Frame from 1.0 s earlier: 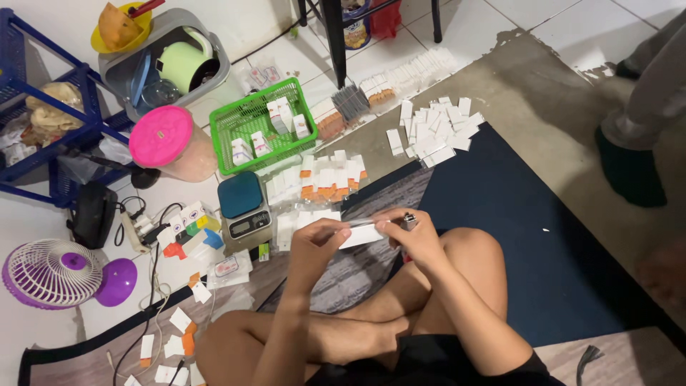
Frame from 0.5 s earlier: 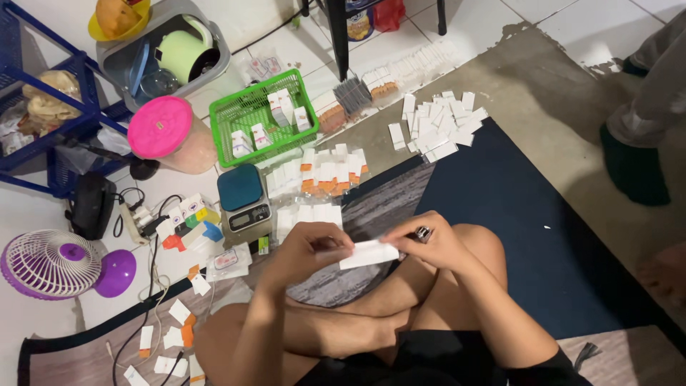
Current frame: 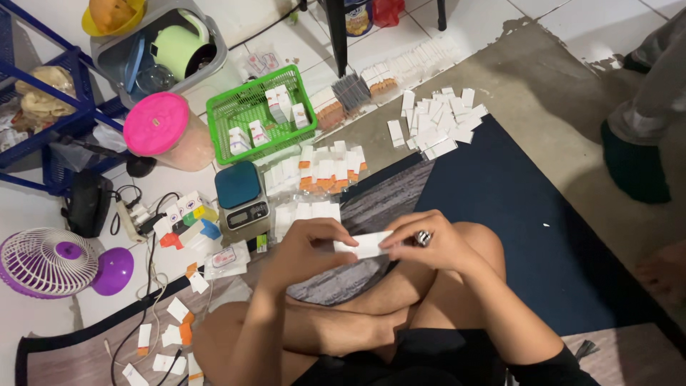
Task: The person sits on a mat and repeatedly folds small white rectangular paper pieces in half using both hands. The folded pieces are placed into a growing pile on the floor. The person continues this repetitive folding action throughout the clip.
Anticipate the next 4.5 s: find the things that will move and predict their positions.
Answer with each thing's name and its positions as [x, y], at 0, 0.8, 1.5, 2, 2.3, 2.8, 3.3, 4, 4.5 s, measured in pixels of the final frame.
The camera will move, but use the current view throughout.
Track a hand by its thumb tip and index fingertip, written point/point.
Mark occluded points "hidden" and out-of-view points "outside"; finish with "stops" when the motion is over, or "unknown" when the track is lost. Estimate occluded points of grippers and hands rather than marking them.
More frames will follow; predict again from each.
white paper card in clear plastic sleeve: [363, 246] [356, 220] [358, 215] [354, 222] [373, 245] [375, 258] [373, 249] [365, 245] [370, 249]
small metal and red stapler: [422, 238] [399, 228] [403, 231] [416, 227] [405, 218] [407, 225] [405, 225] [412, 223] [409, 232]
left hand: [358, 274]/[359, 257] [367, 224]/[364, 226] [340, 214]/[343, 222] [329, 213]/[334, 216] [370, 232]/[366, 233] [368, 233]/[368, 231] [344, 229]/[347, 223] [363, 233]/[360, 232] [386, 244]/[384, 241]
right hand: [388, 264]/[378, 248] [370, 234]/[376, 242] [373, 231]/[374, 220] [391, 224]/[390, 207] [376, 226]/[377, 213] [376, 229]/[380, 229] [372, 228]/[380, 215] [381, 217]/[377, 203] [435, 199]/[419, 218]

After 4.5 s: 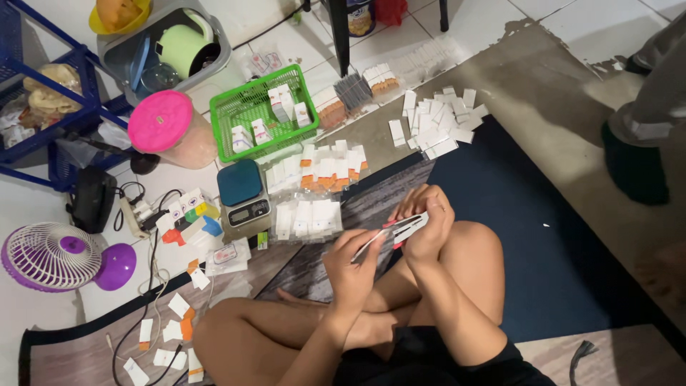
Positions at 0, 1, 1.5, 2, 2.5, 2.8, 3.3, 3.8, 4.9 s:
white paper card in clear plastic sleeve: [370, 243] [372, 272] [414, 154] [442, 148] [442, 148] [442, 148] hidden hidden hidden
small metal and red stapler: [408, 227] [431, 216] [446, 209] [440, 212] [443, 211] [445, 209] [437, 220] [366, 269] [399, 273]
white paper card in clear plastic sleeve: hidden hidden hidden hidden hidden hidden [300, 218] [311, 257] [345, 287]
left hand: [386, 239]/[383, 236] [364, 272]/[369, 272] [404, 157]/[393, 145] [329, 216]/[316, 216] [319, 220]/[309, 218] [306, 225]/[304, 223] [303, 218]/[295, 222] [327, 251]/[320, 244] [316, 289]/[316, 284]
right hand: [435, 194]/[419, 213] [441, 185]/[435, 202] [460, 184]/[452, 198] [452, 184]/[446, 198] [454, 183]/[448, 197] [455, 182]/[449, 196] [443, 195]/[438, 202] [335, 280]/[335, 258] [365, 280]/[367, 274]

